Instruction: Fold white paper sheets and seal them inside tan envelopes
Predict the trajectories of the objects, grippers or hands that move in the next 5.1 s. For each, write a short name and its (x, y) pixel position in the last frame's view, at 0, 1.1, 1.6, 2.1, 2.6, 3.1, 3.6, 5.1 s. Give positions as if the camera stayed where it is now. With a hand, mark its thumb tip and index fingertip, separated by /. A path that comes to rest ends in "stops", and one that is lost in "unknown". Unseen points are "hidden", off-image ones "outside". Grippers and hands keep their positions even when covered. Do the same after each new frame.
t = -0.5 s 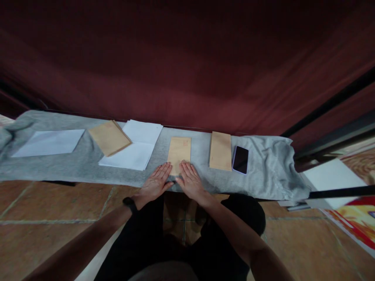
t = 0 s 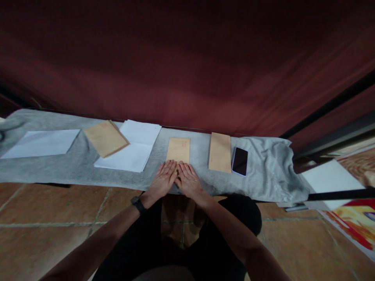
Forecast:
left hand: (175, 176)/(178, 165) (174, 165)/(169, 153) (188, 162)/(187, 153) (179, 160)/(176, 149) (176, 159)/(172, 150) (176, 159)/(172, 150) (175, 158)/(168, 150) (170, 171)/(167, 160)
right hand: (174, 180)/(178, 166) (184, 173)/(187, 162) (180, 176)/(181, 165) (184, 172)/(185, 161) stops

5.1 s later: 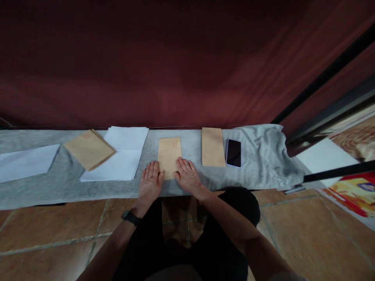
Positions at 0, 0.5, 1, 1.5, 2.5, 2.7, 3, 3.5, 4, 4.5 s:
left hand: (163, 174)/(158, 163) (177, 169)/(173, 158) (170, 164)/(163, 154) (168, 163)/(163, 154) (180, 162)/(180, 152) (180, 159)/(179, 150) (179, 157)/(178, 147) (174, 155)/(170, 147) (168, 159)/(162, 150) (165, 165)/(163, 156)

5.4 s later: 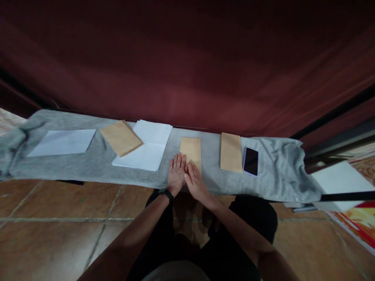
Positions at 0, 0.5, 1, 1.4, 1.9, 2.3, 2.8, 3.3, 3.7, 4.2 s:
right hand: (185, 175)/(187, 164) (184, 171)/(186, 163) (193, 175)/(196, 165) (194, 176)/(199, 166) (181, 167)/(182, 159) (187, 161)/(189, 153) (198, 160)/(203, 153) (185, 155)/(186, 148) (190, 152)/(195, 145) (195, 155)/(201, 148)

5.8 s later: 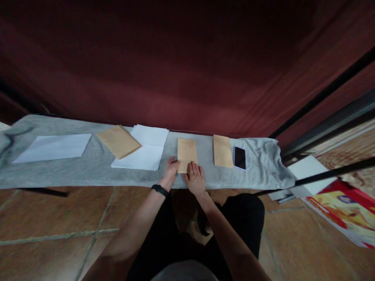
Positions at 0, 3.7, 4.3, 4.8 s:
left hand: (181, 162)/(180, 158) (170, 122)/(179, 112) (194, 149)/(198, 143) (194, 162)/(195, 155)
right hand: (184, 174)/(189, 164) (192, 173)/(193, 164) stops

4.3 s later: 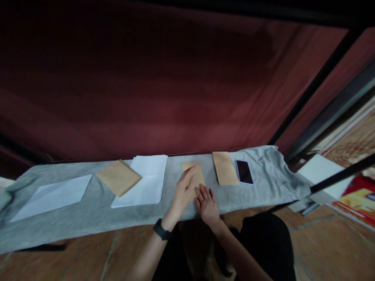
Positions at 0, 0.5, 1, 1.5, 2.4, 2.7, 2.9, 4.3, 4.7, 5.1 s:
left hand: (194, 176)/(196, 168) (198, 186)/(198, 178) (199, 170)/(198, 163) (198, 184)/(198, 175) (198, 210)/(200, 197) (198, 210)/(202, 196) (198, 210)/(202, 196) (202, 189)/(202, 178) (199, 177)/(197, 168) (198, 188)/(198, 178)
right hand: (196, 200)/(196, 189) (197, 198)/(197, 189) (197, 198)/(197, 187) (198, 198)/(199, 187) (189, 181)/(188, 175) (194, 172)/(194, 166) (196, 170)/(198, 163) (203, 198)/(203, 187) stops

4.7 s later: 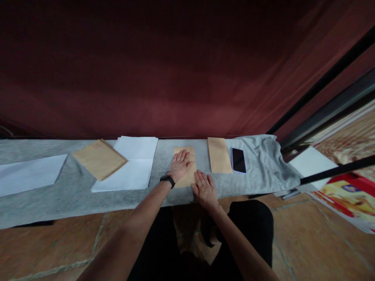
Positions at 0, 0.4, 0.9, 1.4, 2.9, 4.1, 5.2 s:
left hand: (191, 163)/(189, 153) (189, 175)/(190, 164) (188, 198)/(192, 186) (184, 202)/(187, 186) (195, 195)/(194, 180) (194, 162)/(194, 153) (191, 198)/(191, 182)
right hand: (194, 185)/(195, 174) (194, 185)/(195, 174) (195, 185)/(195, 174) (191, 195)/(191, 182) (193, 181)/(189, 173) (193, 180)/(192, 171) (194, 181)/(192, 172)

